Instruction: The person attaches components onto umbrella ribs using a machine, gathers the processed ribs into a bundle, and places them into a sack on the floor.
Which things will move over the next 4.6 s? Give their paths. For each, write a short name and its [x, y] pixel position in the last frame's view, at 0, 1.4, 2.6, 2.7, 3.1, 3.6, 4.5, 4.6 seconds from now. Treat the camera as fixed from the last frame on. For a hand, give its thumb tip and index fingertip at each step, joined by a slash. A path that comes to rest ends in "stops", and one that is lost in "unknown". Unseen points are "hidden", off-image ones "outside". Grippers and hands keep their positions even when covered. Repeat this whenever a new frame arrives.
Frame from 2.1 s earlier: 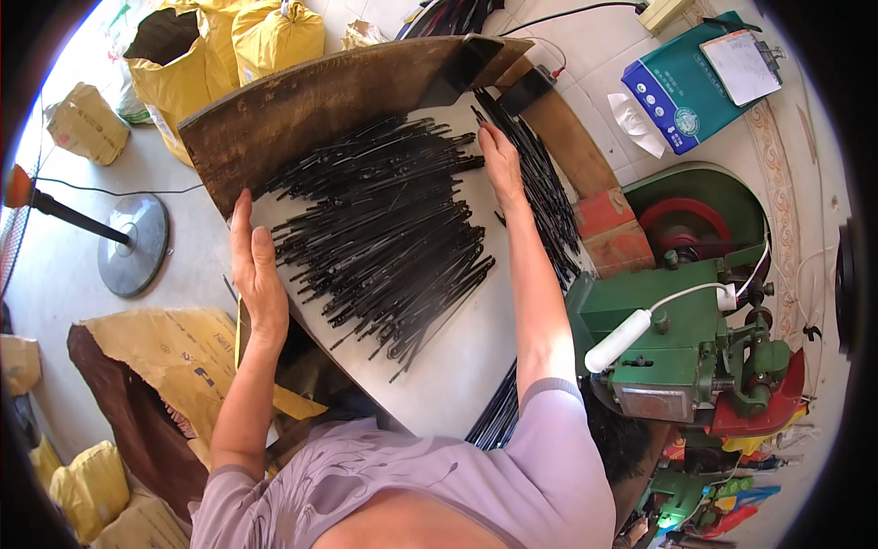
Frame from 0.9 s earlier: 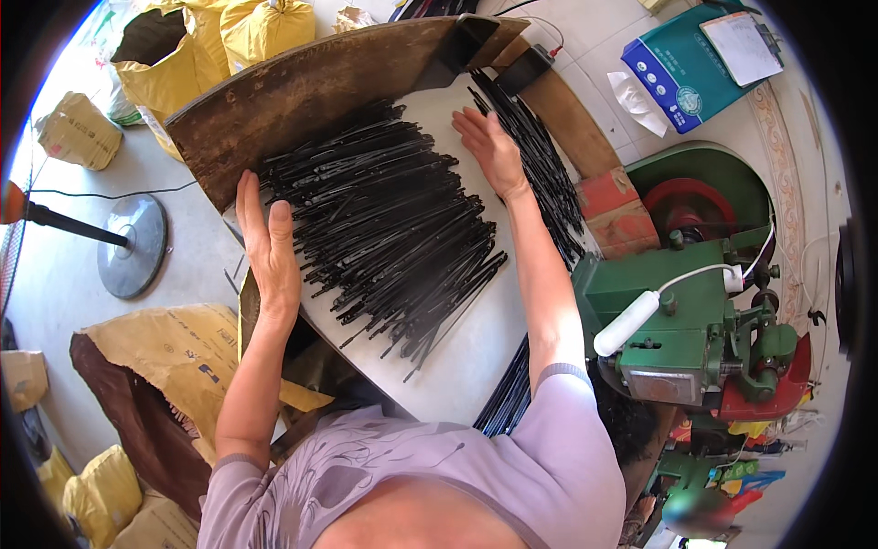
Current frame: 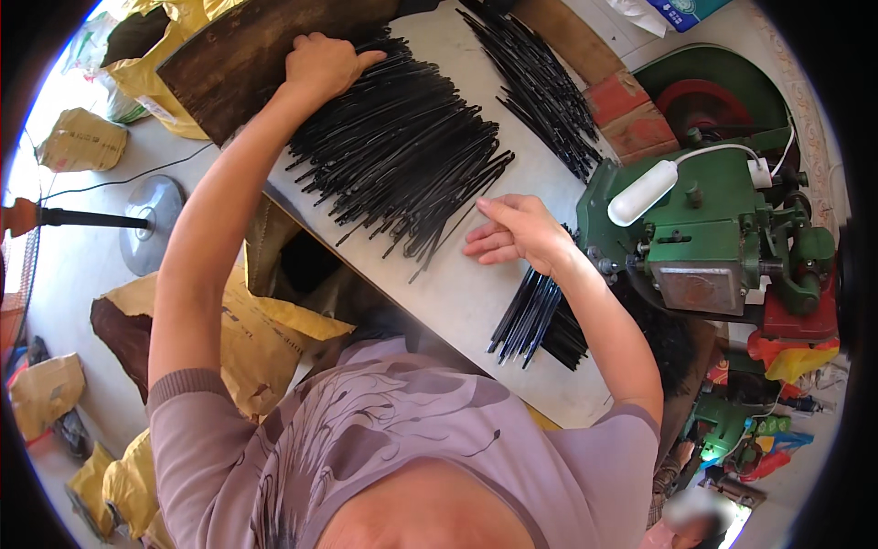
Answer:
bundle of black umbrella ribs: [391, 148] [409, 185] [425, 116] [412, 116] [320, 110] [353, 117] [416, 155] [416, 156]
left hand: [376, 60]/[329, 59] [453, 130]/[392, 135] [404, 177]/[395, 90] [398, 167]/[388, 93] [323, 109]/[346, 109] [352, 122]/[350, 100] [392, 225]/[394, 147] [393, 220]/[395, 148]
right hand: [481, 197]/[482, 211] [451, 153]/[453, 178] [415, 167]/[445, 106] [410, 155]/[432, 100] [343, 91]/[350, 94] [371, 116]/[376, 79] [397, 223]/[469, 144] [396, 234]/[466, 145]

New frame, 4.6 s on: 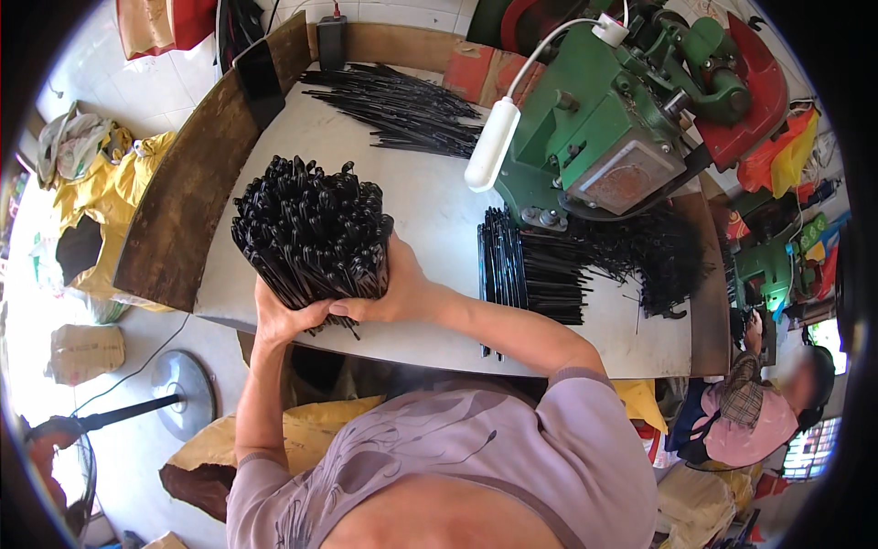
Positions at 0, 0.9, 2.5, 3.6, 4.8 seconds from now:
bundle of black umbrella ribs: [313, 244] [347, 380] [654, 298] [697, 340] outside
left hand: [333, 299]/[305, 243] [413, 378]/[413, 322] [667, 313]/[646, 269] [704, 338]/[693, 323] outside
right hand: [338, 309]/[351, 207] [403, 437]/[469, 321] [659, 308]/[648, 295] [705, 343]/[690, 350] outside

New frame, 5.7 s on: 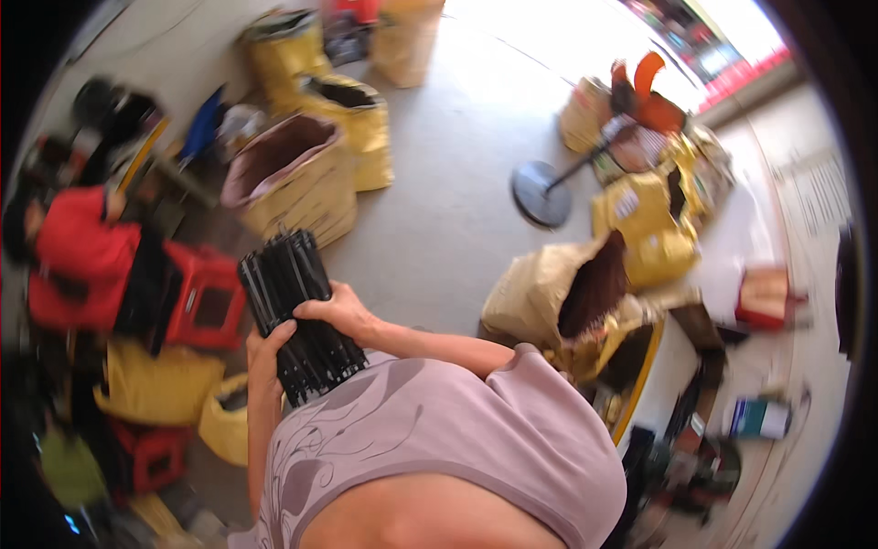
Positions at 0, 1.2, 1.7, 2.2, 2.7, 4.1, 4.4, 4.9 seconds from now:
bundle of black umbrella ribs: [302, 318] [486, 89] [510, 46] [549, 37] [587, 50] [661, 183] [649, 194] [616, 198]
left hand: [293, 326]/[288, 308] [488, 80]/[482, 85] [512, 40]/[507, 45] [552, 31]/[548, 36] [591, 46]/[586, 53] [666, 181]/[657, 184] [657, 201]/[650, 200] [616, 194]/[609, 193]
right hand: [302, 309]/[306, 298] [493, 88]/[486, 94] [517, 46]/[511, 51] [555, 38]/[550, 42] [592, 52]/[588, 56] [665, 186]/[657, 186] [656, 206]/[648, 204] [632, 206]/[631, 223]

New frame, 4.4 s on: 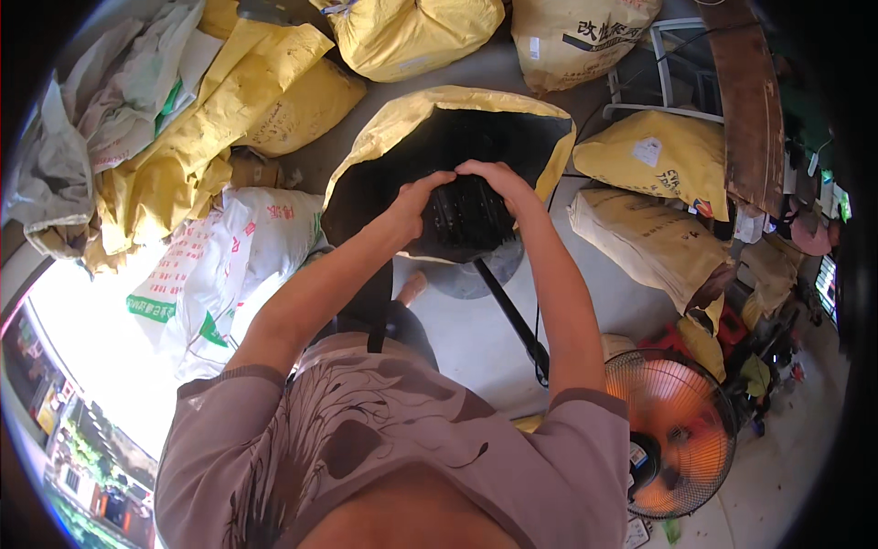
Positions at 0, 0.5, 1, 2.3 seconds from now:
bundle of black umbrella ribs: [464, 209] [417, 196] hidden hidden
left hand: [453, 175]/[454, 185] [385, 191]/[381, 194] [385, 219]/[372, 204] [430, 208]/[420, 202]
right hand: [462, 165]/[460, 177] [414, 164]/[435, 137] [418, 214]/[433, 192] [358, 412]/[360, 410]

